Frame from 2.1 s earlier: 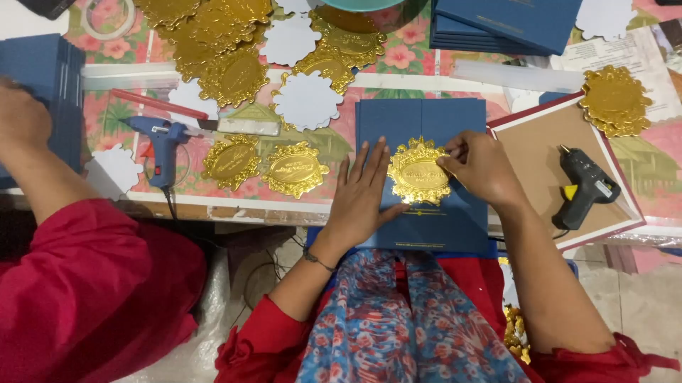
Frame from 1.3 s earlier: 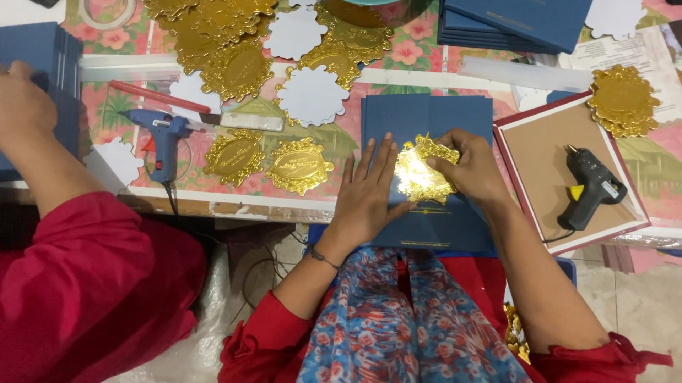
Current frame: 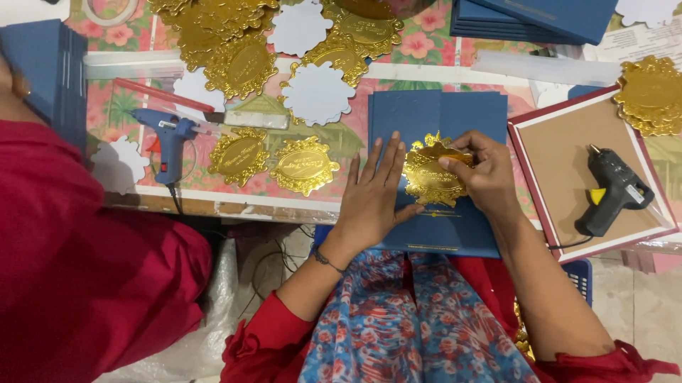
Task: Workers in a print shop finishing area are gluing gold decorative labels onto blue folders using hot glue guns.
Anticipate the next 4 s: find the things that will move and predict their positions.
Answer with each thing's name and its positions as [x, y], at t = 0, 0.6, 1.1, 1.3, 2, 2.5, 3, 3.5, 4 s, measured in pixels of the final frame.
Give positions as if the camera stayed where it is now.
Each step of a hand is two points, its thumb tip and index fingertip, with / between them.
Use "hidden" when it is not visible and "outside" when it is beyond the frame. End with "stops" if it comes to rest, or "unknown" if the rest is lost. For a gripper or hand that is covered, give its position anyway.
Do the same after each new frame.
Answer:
left hand: [426, 210]/[403, 146] [411, 190]/[407, 147] [407, 190]/[407, 148] [406, 193]/[406, 149] [406, 193]/[406, 149] [402, 189]/[405, 148] [398, 176]/[397, 142] [401, 173]/[396, 170] [403, 171]/[402, 168]
right hand: [437, 162]/[446, 151] [449, 211]/[450, 176] [446, 206]/[439, 177] [450, 203]/[443, 179] [448, 194]/[446, 177] [452, 186]/[453, 175] [436, 180]/[441, 173] [443, 181]/[441, 175] [442, 177]/[442, 175]

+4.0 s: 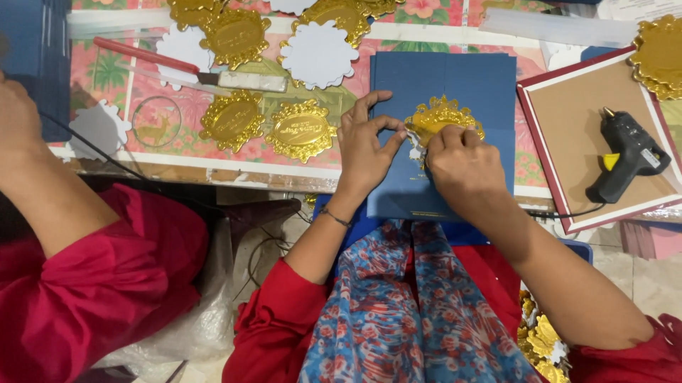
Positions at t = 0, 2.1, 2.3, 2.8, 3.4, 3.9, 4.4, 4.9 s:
gold ornate label with white back: [443, 126] hidden outside [681, 59] stops
torn white paper scrap: [415, 149] [415, 149] [415, 149] [418, 134] [415, 131] [414, 129] [421, 135] [423, 135]
left hand: [405, 135]/[403, 132] [420, 139]/[417, 114] [421, 139]/[417, 115] [421, 140]/[412, 119] [421, 140]/[409, 122] [421, 140]/[403, 130] [422, 145]/[406, 135] [420, 146]/[406, 135]

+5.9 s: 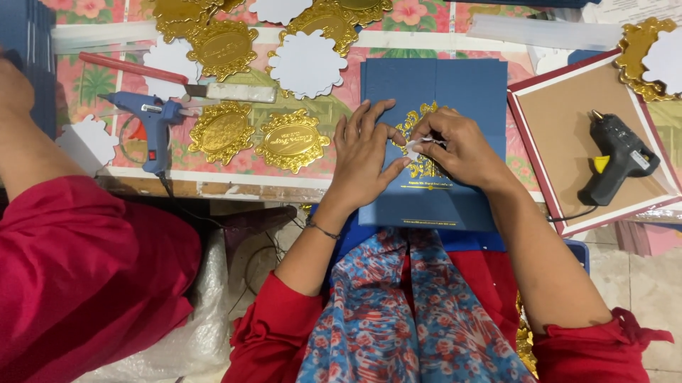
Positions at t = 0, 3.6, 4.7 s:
gold ornate label with white back: hidden [352, 87] [400, 165]
left hand: [409, 159]/[398, 144] [341, 64]/[350, 51] [403, 141]/[394, 133]
right hand: [412, 147]/[416, 142] [636, 229]/[623, 228] [436, 171]/[444, 154]

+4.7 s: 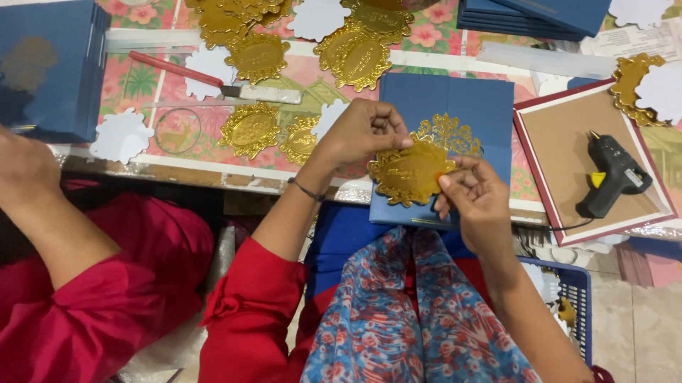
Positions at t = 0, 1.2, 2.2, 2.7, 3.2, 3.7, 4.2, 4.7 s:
gold ornate label with white back: [411, 170] [443, 164] [408, 181] [411, 181] [419, 188] [410, 180] [403, 180] [399, 179]
black hot glue gun: [614, 173] [614, 173] [617, 174] [615, 204] [491, 206] [480, 220] [470, 218] [473, 218]
left hand: [415, 146]/[407, 139] [391, 179]/[400, 184] [403, 186]/[398, 173] [399, 184]/[389, 179] [407, 194]/[403, 185] [394, 186]/[391, 178] [387, 185]/[384, 175] [387, 184]/[383, 171]
right hand: [444, 178]/[451, 162] [491, 177]/[486, 181] [590, 191]/[621, 204] [566, 225]/[566, 227] [477, 211]/[482, 258] [459, 236]/[471, 242] [451, 231]/[469, 234] [457, 229]/[467, 238]

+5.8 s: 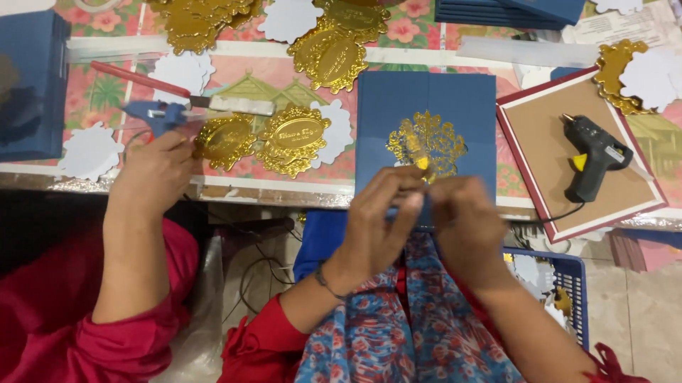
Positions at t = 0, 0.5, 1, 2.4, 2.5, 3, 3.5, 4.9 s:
gold ornate label with white back: [418, 170] [430, 147] [429, 155] [428, 151] stops
left hand: [423, 198]/[427, 189] [361, 158]/[366, 155] [373, 158]/[373, 143] [391, 153]/[390, 140] [392, 151]/[390, 140] [392, 150]/[388, 142] [389, 152]/[389, 144] [389, 153]/[389, 151]
right hand: [434, 187]/[443, 194] [456, 151]/[466, 124] [455, 160]/[462, 132] [453, 157]/[460, 128] [454, 156]/[460, 129] [453, 155]/[456, 129] [453, 156]/[456, 129] [434, 165]/[442, 140]

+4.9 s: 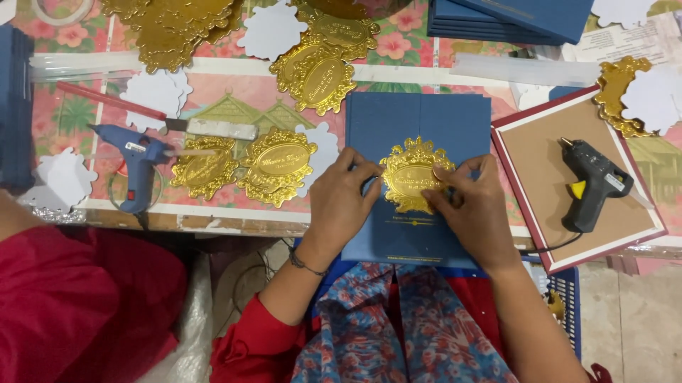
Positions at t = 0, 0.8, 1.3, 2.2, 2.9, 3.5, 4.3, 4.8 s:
black hot glue gun: [595, 180] [595, 180] [595, 180] [595, 180] [641, 198] [486, 260] [474, 232] [474, 227]
blue folder with gold emblem: [524, 13] outside [546, 17] [415, 184] stops
gold ornate label with white back: [323, 81] [323, 81] [323, 81] [299, 84] [354, 146] [410, 186] [399, 190] [395, 189]
left hand: [381, 181]/[381, 178] [448, 238]/[436, 157] [354, 129]/[356, 113] [286, 53]/[279, 61] [343, 147]/[331, 137] [385, 185]/[381, 177] [378, 187]/[375, 180] [373, 187]/[370, 180]
right hand: [428, 192]/[436, 167] [557, 6]/[586, 15] [608, 114]/[622, 115] [579, 218]/[597, 233] [585, 206]/[604, 197] [461, 231]/[469, 258] [450, 216]/[472, 229] [449, 214]/[466, 235]

